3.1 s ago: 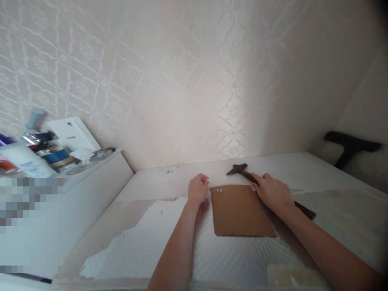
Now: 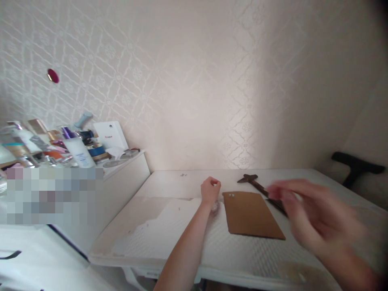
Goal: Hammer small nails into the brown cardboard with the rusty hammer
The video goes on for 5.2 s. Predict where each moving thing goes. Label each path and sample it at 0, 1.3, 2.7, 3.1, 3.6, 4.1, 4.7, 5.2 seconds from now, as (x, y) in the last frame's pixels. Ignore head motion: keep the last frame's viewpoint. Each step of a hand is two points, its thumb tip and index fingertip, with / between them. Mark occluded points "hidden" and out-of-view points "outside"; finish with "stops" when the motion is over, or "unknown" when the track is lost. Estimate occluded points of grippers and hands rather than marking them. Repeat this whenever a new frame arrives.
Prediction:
rusty hammer: (264, 192) (264, 192) (267, 189) (273, 180) (264, 186) (260, 190) stops
small silver nail: (216, 184) (235, 194) stops
left hand: (218, 183)/(219, 184) (233, 195)/(238, 195) (233, 197)/(236, 192) (233, 197)/(236, 189) stops
right hand: (282, 204)/(272, 187) (247, 189)/(240, 188) (271, 193)/(269, 191) (268, 180)/(266, 177) (272, 192)/(262, 186) (267, 197)/(256, 188) stops

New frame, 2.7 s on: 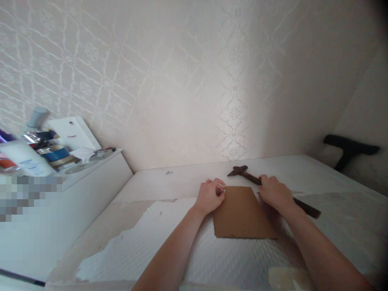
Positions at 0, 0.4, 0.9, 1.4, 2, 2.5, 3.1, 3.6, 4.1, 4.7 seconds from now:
rusty hammer: (258, 181) (263, 171) (254, 179) (249, 184) stops
right hand: (261, 185)/(259, 183) (259, 171)/(256, 168) (262, 186)/(251, 179) (257, 191)/(245, 182) stops

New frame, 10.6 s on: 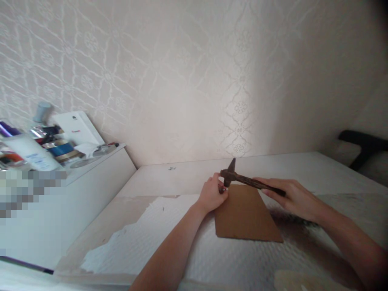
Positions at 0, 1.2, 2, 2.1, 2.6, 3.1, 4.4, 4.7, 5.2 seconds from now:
left hand: (225, 192)/(225, 180) (228, 201)/(222, 181) (228, 202)/(223, 183) (228, 201)/(223, 183) (227, 201)/(223, 181) (228, 201)/(222, 184) (225, 195)/(226, 186) (223, 196)/(224, 185) (218, 192)/(222, 177)

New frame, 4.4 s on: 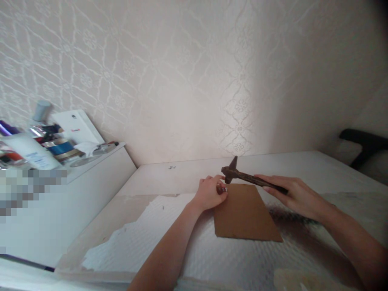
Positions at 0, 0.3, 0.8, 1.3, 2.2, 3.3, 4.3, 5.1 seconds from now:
rusty hammer: (256, 180) (253, 182) (256, 179) (275, 175) (272, 179) stops
small silver nail: hidden hidden hidden hidden hidden (223, 169) (233, 167) (227, 180)
left hand: (225, 194)/(227, 185) (224, 195)/(224, 183) (218, 191)/(222, 176) (193, 167)/(195, 162) (173, 166)/(176, 164) (220, 170)/(224, 168) (232, 167)/(231, 168) (227, 181)/(228, 181)
right hand: (265, 188)/(252, 177) (262, 190)/(249, 180) (263, 186)/(252, 174) (279, 178)/(276, 171) (276, 181)/(273, 175) (269, 180)/(265, 173) stops

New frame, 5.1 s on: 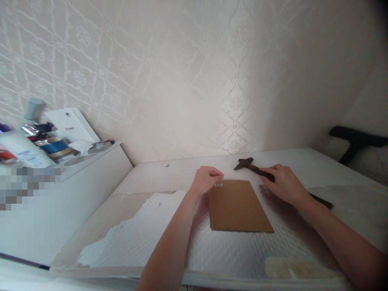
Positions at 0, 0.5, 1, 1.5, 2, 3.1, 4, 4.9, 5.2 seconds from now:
rusty hammer: (264, 174) (264, 174) (265, 174) (265, 174) (265, 174) (265, 175) (265, 174) (265, 166) (267, 166)
small silver nail: (222, 177) (226, 183) (226, 184) (226, 184) (227, 181) (226, 184) stops
left hand: (222, 178)/(224, 178) (224, 185)/(227, 185) (224, 186)/(228, 187) (224, 186)/(225, 185) (226, 183)/(229, 183) (225, 186)/(225, 187) (226, 186)/(224, 188) (224, 187)/(224, 187) (223, 187)/(225, 186)
right hand: (263, 177)/(259, 170) (263, 177)/(259, 170) (264, 177)/(260, 170) (265, 177)/(261, 169) (265, 176)/(261, 169) (265, 177)/(261, 170) (265, 176)/(260, 170) (268, 171)/(261, 162) (270, 169)/(262, 159)

